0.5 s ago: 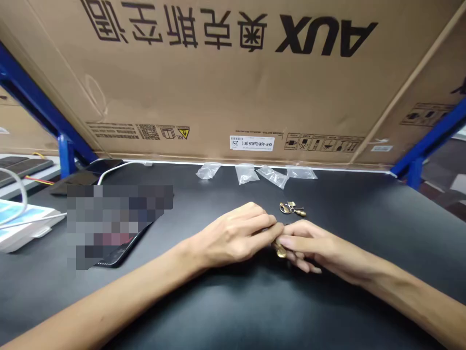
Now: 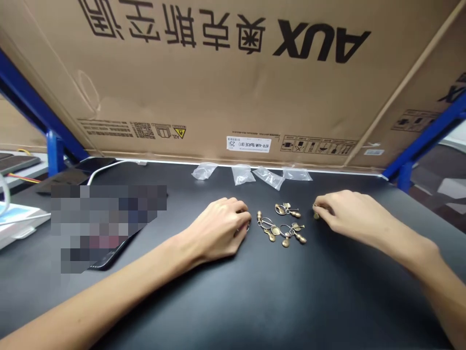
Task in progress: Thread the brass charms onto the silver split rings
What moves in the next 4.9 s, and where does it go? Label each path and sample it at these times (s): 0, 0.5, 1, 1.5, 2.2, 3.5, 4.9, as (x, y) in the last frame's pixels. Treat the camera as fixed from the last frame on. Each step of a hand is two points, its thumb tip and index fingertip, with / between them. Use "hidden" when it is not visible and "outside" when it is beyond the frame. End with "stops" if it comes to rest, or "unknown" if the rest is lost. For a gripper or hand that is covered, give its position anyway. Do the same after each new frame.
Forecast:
bunch of brass charms: (269, 230) (269, 230) (270, 233) (273, 227) hidden (270, 231) (270, 242)
left hand: (248, 222)/(250, 225) (266, 227)/(261, 227) (262, 223)/(270, 217) (267, 223)/(272, 223) (277, 227)/(277, 238) (268, 226)/(262, 231) (266, 222)/(272, 222)
right hand: (319, 206)/(320, 215) (299, 206)/(297, 208) (277, 226)/(273, 228) (285, 221)/(275, 218) (278, 228)/(269, 230) (271, 231)/(273, 246) (271, 235)/(275, 253)

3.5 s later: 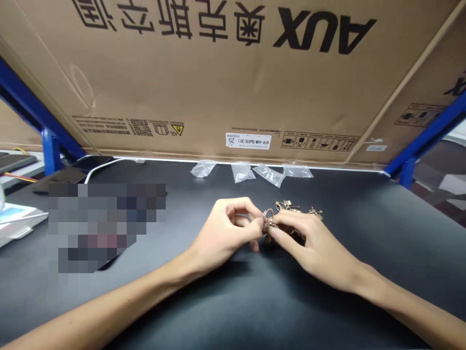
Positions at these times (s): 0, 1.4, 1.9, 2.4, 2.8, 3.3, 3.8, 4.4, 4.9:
silver split ring: (268, 216) (270, 222) (270, 229) (258, 227) (257, 239) stops
silver split ring: (280, 206) (280, 206) (280, 206) (280, 206) (280, 206) (279, 204) (271, 210) stops
bunch of brass charms: (270, 229) (270, 241) (282, 246) (311, 206) hidden hidden hidden (303, 202) (303, 202)
bunch of brass charms: (287, 206) (287, 206) (287, 206) (287, 206) (287, 206) (281, 215) (272, 229) (283, 219) (285, 221)
left hand: (267, 224)/(262, 230) (266, 220)/(272, 220) (264, 224)/(279, 226) (250, 219)/(263, 224) (258, 228)/(266, 235) (260, 231)/(271, 231) (270, 219)/(272, 224) (272, 209)/(272, 222) (273, 215)/(275, 223)
right hand: (271, 230)/(272, 244) (271, 233)/(275, 252) (276, 235)/(283, 259) (310, 193)/(310, 208) (303, 198)/(298, 194) (288, 207)/(286, 208) (285, 211)/(278, 209) (281, 221)/(270, 216) (278, 221)/(274, 233)

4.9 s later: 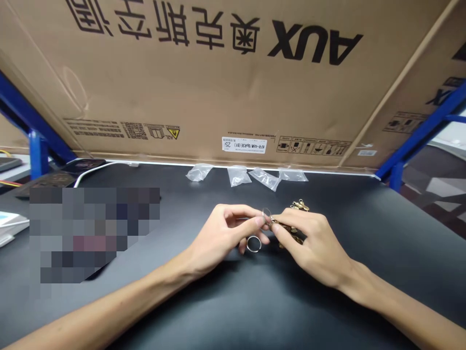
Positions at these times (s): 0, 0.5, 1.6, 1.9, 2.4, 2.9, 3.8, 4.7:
silver split ring: (267, 216) (266, 218) (262, 218) (258, 225) (258, 229) (237, 209) hidden hidden
silver split ring: (280, 233) (280, 233) (280, 233) (280, 233) (280, 233) (280, 233) (279, 226) (263, 231)
bunch of brass charms: (280, 226) (280, 227) (270, 228) (266, 240) (269, 240) (279, 216) (276, 210) (276, 210)
bunch of brass charms: (288, 238) (288, 238) (288, 238) (288, 238) (288, 238) (288, 238) (279, 230) (261, 240)
left hand: (269, 220)/(271, 229) (268, 224)/(270, 232) (258, 217)/(262, 222) (257, 222)/(266, 220) (250, 226)/(274, 222) (235, 207)/(250, 204) (246, 216)/(253, 215) (262, 223)/(269, 224)
right hand: (274, 227)/(270, 239) (274, 229)/(269, 243) (272, 231)/(274, 248) (265, 236)/(267, 259) (269, 229)/(275, 254) (279, 219)/(275, 228) (287, 231)/(283, 235) (264, 243)/(257, 238)

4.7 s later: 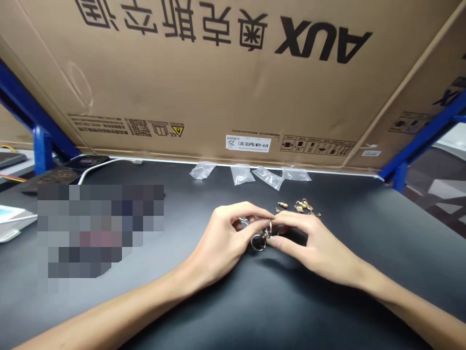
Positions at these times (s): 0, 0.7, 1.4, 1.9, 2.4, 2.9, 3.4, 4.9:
silver split ring: (269, 228) (271, 218) (272, 221) (270, 220) (277, 226) (269, 230) (265, 226) (256, 224)
bunch of brass charms: (267, 238) (271, 232) (275, 226) (274, 225) (288, 248) (277, 245) (289, 265) (282, 235)
left hand: (268, 220)/(275, 222) (275, 221)/(275, 233) (274, 221)/(276, 233) (269, 226)/(269, 232) (262, 232)/(267, 230) (264, 224)/(270, 226) (257, 223)/(273, 223) (226, 184)/(220, 201)
right hand: (270, 241)/(263, 235) (274, 228)/(272, 236) (278, 228)/(272, 228) (277, 228)/(272, 231) (281, 234)/(286, 256) (273, 240)/(276, 254) (277, 257)/(288, 279) (312, 189)/(327, 203)

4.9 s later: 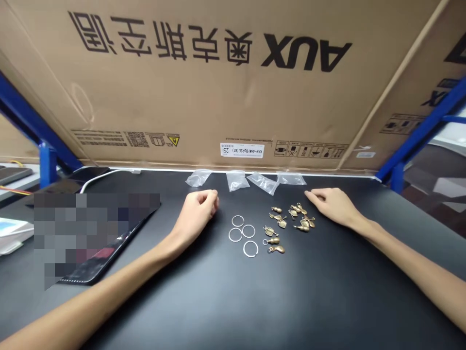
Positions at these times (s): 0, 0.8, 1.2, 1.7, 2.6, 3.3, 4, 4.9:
silver split ring: (237, 222) (237, 222) (237, 222) (237, 220) (250, 224) (261, 239) (243, 219) (252, 225)
left hand: (218, 193)/(212, 209) (217, 196)/(217, 205) (217, 196)/(218, 206) (238, 217)/(237, 216) (243, 226)/(240, 230) (264, 247)/(263, 259) (243, 227)/(243, 234) (246, 236)/(247, 242)
right hand: (306, 193)/(321, 207) (304, 195)/(322, 207) (305, 195)/(322, 206) (305, 194)/(320, 207) (264, 230)/(260, 219) (270, 237)/(266, 245) (284, 224)/(279, 224) (278, 222)/(276, 225)

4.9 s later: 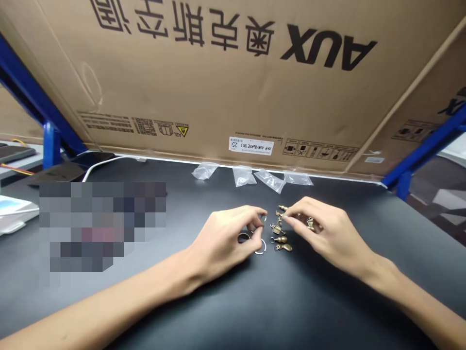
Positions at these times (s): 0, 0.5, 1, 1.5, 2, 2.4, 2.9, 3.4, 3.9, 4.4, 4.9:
silver split ring: (263, 220) (270, 228) (265, 221) (265, 222) (269, 226) (270, 227) (268, 227) (268, 227) (271, 227) (266, 223) (271, 229)
bunch of brass charms: (282, 212) (282, 212) (282, 212) hidden hidden hidden hidden hidden hidden hidden (272, 238)
left hand: (256, 231)/(257, 236) (263, 236)/(264, 242) (258, 230)/(258, 237) (258, 232)/(259, 238) (259, 235)/(264, 239) (260, 237)/(265, 240) (260, 234)/(263, 239) (259, 235)/(264, 240) (260, 237)/(267, 239) (263, 228)/(267, 232) (263, 235)/(270, 237)
right hand: (290, 219)/(286, 221) (285, 240)/(277, 238) (290, 217)/(284, 214) (286, 219)/(283, 220) (279, 233)/(274, 234) (279, 237)/(273, 237) (287, 213)/(281, 211) (285, 222)/(284, 227) (284, 227)/(281, 231) (284, 228)/(281, 231) (280, 234)/(277, 236)

